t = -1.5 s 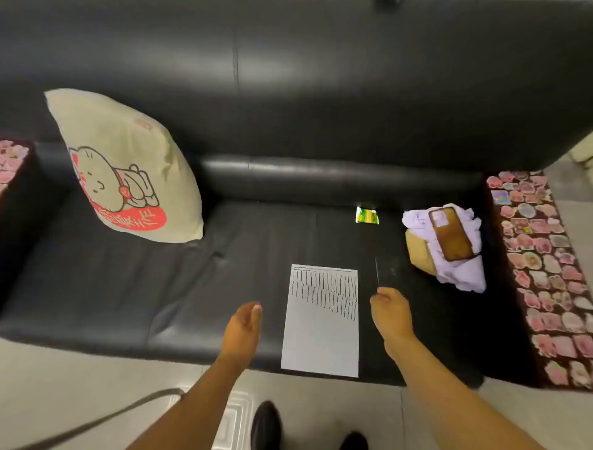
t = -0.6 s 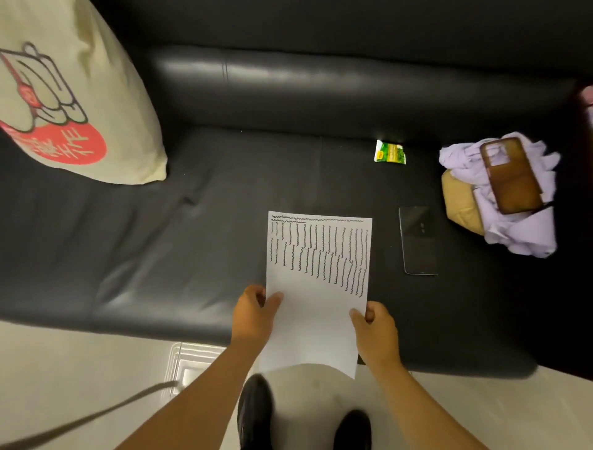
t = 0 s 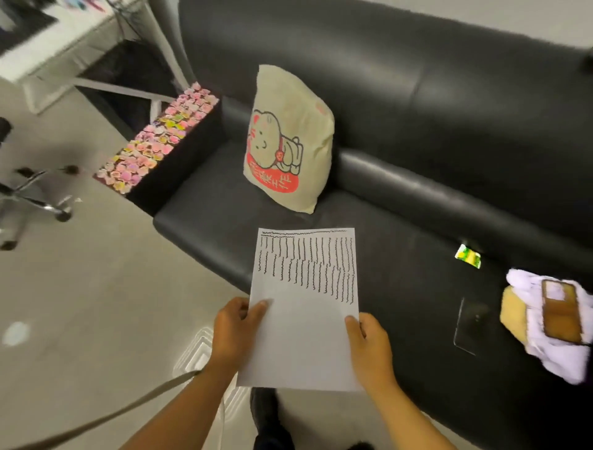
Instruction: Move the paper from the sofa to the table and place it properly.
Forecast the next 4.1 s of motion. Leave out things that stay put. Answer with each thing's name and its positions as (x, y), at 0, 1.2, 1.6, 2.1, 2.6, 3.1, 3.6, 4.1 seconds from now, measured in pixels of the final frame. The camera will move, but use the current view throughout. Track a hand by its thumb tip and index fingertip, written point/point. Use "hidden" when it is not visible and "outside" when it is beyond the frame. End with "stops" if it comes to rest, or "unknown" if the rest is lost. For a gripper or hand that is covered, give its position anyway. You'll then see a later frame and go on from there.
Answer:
white paper with black lines: (302, 309) outside outside outside outside outside outside outside
left hand: (264, 299)/(256, 314) outside outside outside outside outside outside outside
right hand: (350, 319)/(347, 331) outside outside outside outside outside outside outside

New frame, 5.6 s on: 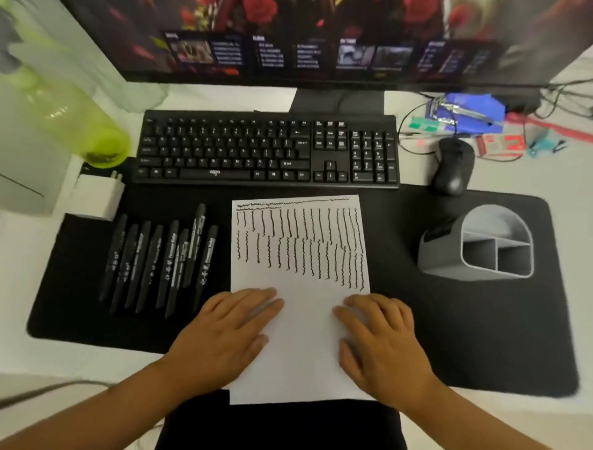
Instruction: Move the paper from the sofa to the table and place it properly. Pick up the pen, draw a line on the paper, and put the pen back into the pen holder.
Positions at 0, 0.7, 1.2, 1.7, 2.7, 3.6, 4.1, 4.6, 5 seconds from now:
black marker pen: (206, 266) (206, 266) (206, 266) (217, 261) (310, 352) (274, 266) (271, 261) (273, 265) (272, 269)
left hand: (263, 335)/(276, 296) (259, 343)/(275, 305) (252, 340)/(264, 314) (201, 285)/(195, 278) (216, 372)/(214, 398) (237, 300)/(235, 290) (236, 299)/(235, 287) (235, 305)/(232, 287) (235, 306)/(231, 288)
right hand: (340, 344)/(338, 314) (340, 344)/(335, 310) (339, 347)/(334, 310) (339, 347)/(337, 310) (304, 334)/(301, 369) (255, 257)/(250, 268) (254, 253)/(249, 266) (255, 260)/(257, 273) (252, 264)/(256, 280)

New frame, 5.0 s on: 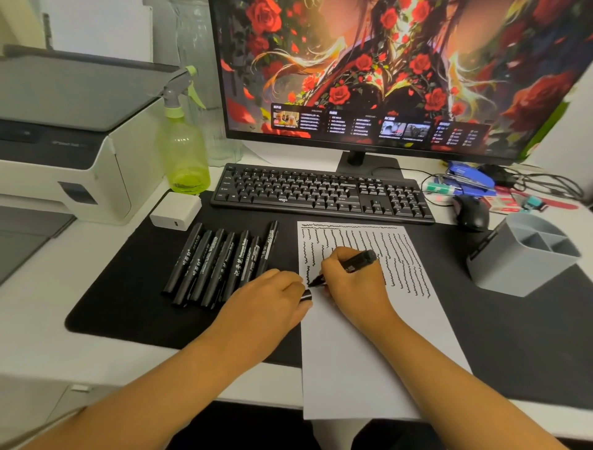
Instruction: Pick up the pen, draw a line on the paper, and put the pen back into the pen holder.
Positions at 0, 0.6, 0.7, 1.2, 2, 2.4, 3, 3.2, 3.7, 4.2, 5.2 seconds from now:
black marker pen: (346, 267) (385, 256) (391, 259) (386, 279) (449, 302) outside (550, 209) (543, 220) (541, 234) stops
black marker pen: (267, 249) (267, 249) (267, 249) (267, 249) (267, 249) (267, 249) (267, 249) (267, 249) (267, 249) (260, 234) (307, 257)
left hand: (307, 306)/(300, 293) (308, 308)/(299, 295) (309, 306)/(303, 292) (326, 300)/(321, 282) (396, 311)/(398, 329) (390, 319)/(380, 301) (369, 319)/(363, 317) (364, 318)/(357, 320) (285, 269)/(266, 255) (269, 277)/(261, 245) (307, 275)/(289, 285)
right hand: (326, 264)/(329, 279) (368, 247)/(362, 259) (372, 251)/(364, 262) (366, 267)/(350, 282) (400, 278)/(418, 308) outside (515, 205)/(534, 236) (504, 215)/(528, 241) (542, 200)/(549, 215) (419, 270)/(416, 289) (317, 264)/(309, 293)

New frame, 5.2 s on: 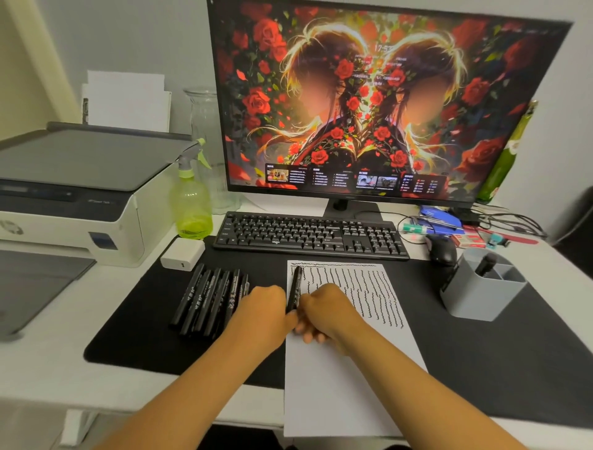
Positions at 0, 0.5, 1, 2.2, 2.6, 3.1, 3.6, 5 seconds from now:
black marker pen: (295, 290) (325, 287) (369, 278) (334, 301) (333, 304) (340, 302) (355, 311) (574, 236)
left hand: (295, 308)/(279, 316) (307, 309)/(298, 319) (295, 327)/(290, 327) (295, 338)/(290, 328) (294, 336)/(289, 325) (294, 336)/(288, 324) (299, 335)/(292, 317) (254, 311)/(241, 293)
right hand: (304, 297)/(298, 323) (305, 283)/(310, 303) (342, 271)/(344, 286) (321, 294)/(320, 308) (319, 299)/(320, 314) (326, 295)/(328, 310) (337, 302)/(337, 316) (568, 214)/(554, 242)

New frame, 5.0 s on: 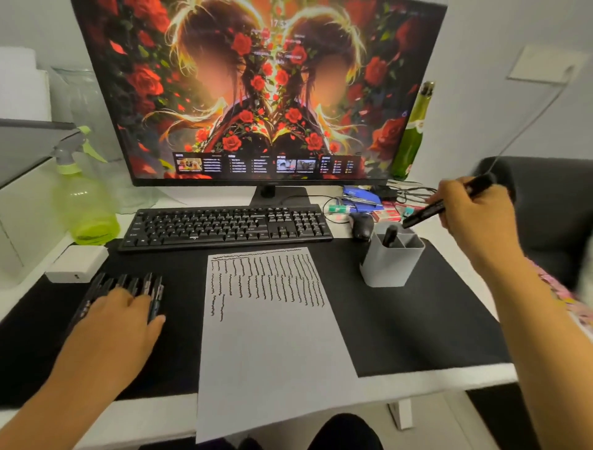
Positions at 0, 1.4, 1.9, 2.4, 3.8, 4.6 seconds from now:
black marker pen: (448, 201) (396, 238) stops
black marker pen: (156, 299) (266, 319) (308, 271) (273, 289) (275, 302) (285, 317)
left hand: (167, 315)/(151, 298) (239, 340)/(237, 334) (195, 337)/(194, 341) (221, 344)/(215, 333) (220, 341)/(212, 332) (225, 353)/(220, 331)
right hand: (443, 181)/(436, 209) (238, 301)/(247, 326) (273, 263)/(271, 271) (247, 278)/(245, 290) (245, 299)/(251, 313) (252, 309)/(241, 325)

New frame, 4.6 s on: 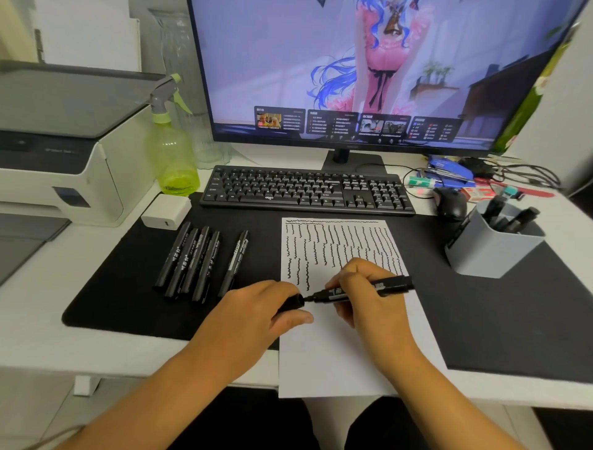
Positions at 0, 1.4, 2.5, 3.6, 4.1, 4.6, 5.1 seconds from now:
black marker pen: (359, 290) outside (518, 208) (509, 207) (500, 210) stops
black marker pen: (233, 264) (233, 264) (248, 262) (268, 256) (354, 288) (453, 247) (359, 259)
left hand: (315, 319)/(304, 295) (226, 305)/(213, 281) (240, 281)/(229, 273) (257, 268)/(250, 268) (328, 307)/(329, 291) (265, 286)/(269, 301) (295, 311)/(290, 300)
right hand: (342, 278)/(330, 293) outside (531, 177)/(534, 187) (494, 207)/(507, 186) (335, 268)/(330, 294) (431, 227)/(433, 251) (342, 250)/(335, 257)

